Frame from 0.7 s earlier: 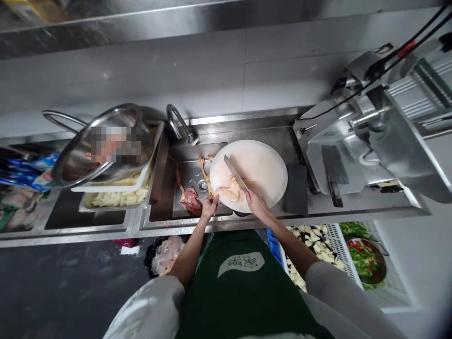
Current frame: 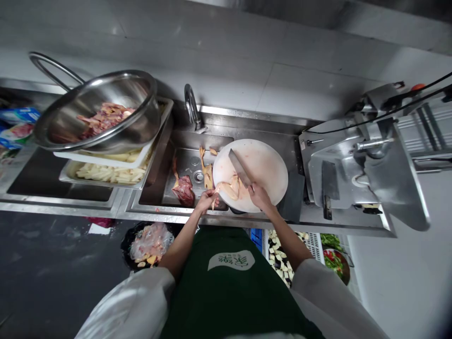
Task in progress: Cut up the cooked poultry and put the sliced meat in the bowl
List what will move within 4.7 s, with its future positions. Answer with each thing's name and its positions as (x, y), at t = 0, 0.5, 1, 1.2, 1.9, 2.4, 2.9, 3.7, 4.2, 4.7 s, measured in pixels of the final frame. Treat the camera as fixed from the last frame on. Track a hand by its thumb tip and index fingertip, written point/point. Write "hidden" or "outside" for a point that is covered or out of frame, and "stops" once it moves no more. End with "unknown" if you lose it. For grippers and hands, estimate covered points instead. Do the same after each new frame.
steel cleaver: (240, 169) (237, 170) (243, 155) (231, 174) (240, 163) (256, 142) (247, 176) (253, 144) (244, 177) (231, 181)
left hand: (221, 191)/(217, 195) (221, 192)/(217, 196) (219, 194)/(217, 198) (219, 193)/(216, 198) (215, 198)/(215, 201) (216, 199)/(215, 204) (220, 191)/(218, 197) (222, 196)/(218, 199) (218, 196)/(215, 200) unknown
right hand: (249, 186)/(249, 188) (245, 187)/(246, 193) (248, 185)/(246, 187) (241, 192)/(242, 196) (249, 193)/(248, 191) (255, 187)/(254, 187) (253, 195)/(254, 201) (259, 182)/(259, 179) (248, 192)/(248, 194) (235, 203)/(236, 201)

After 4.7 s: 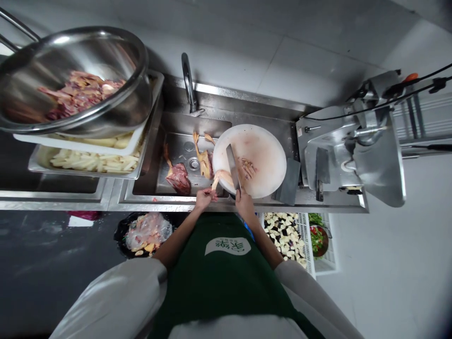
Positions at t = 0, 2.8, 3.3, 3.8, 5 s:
steel cleaver: (233, 168) (248, 128) (249, 153) (250, 171) (247, 154)
poultry wing piece: hidden (224, 172) (232, 173) (236, 175) (241, 180)
right hand: (238, 190)/(238, 188) (242, 167)/(242, 165) unknown

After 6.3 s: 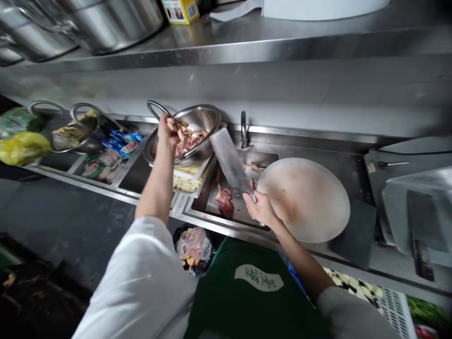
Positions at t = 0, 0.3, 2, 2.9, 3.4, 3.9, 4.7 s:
steel cleaver: hidden (285, 188) hidden hidden (294, 199) (294, 199) (316, 204)
poultry leg quarter with foot: (224, 201) (224, 201) (224, 201) (224, 201) hidden hidden (234, 168)

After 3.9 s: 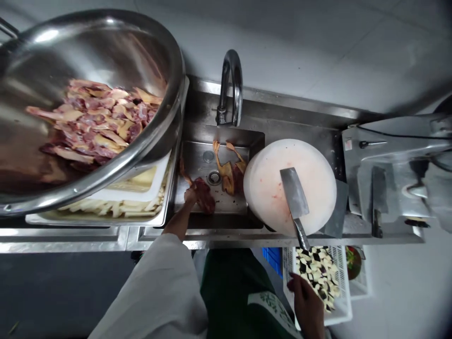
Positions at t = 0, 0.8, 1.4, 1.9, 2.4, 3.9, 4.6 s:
steel cleaver: (295, 196) (322, 204) (384, 239) (380, 240) (372, 231) (344, 235) (358, 228)
poultry leg quarter with foot: hidden (211, 159) (265, 165) (267, 172) (261, 166) hidden (257, 182)
right hand: (294, 276)/(289, 274) (322, 231)/(318, 216) (370, 267)/(359, 250) (368, 260)/(358, 244) (362, 254)/(353, 240) (346, 252)/(332, 244) (359, 248)/(343, 237)

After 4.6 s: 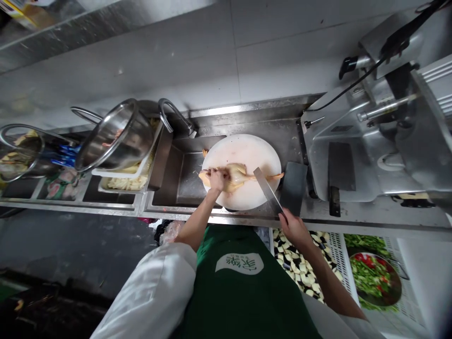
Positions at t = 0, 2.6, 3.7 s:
steel cleaver: (268, 192) (226, 143) (226, 143)
poultry leg quarter with foot: (234, 176) (181, 152) (180, 152)
left hand: (229, 175)/(227, 176) (168, 146)/(169, 150) (171, 147)/(171, 151)
right hand: (280, 214)/(276, 208) (184, 145)/(187, 144) (183, 155)/(182, 158)

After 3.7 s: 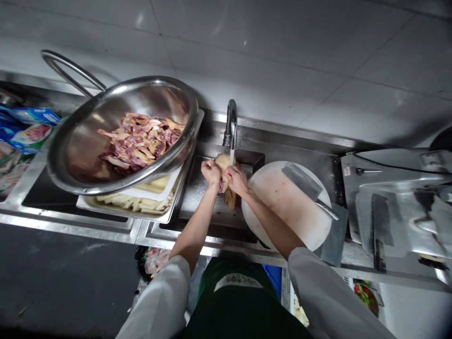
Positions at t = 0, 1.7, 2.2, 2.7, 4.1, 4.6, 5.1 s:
steel cleaver: (304, 183) (304, 183) (306, 184) (322, 203) (281, 224) (226, 217) (299, 225)
poultry leg quarter with foot: (222, 169) (212, 186) (206, 210) hidden (181, 249) stops
left hand: (209, 160)/(211, 166) (205, 178)/(202, 187) (194, 202)/(191, 211) unknown

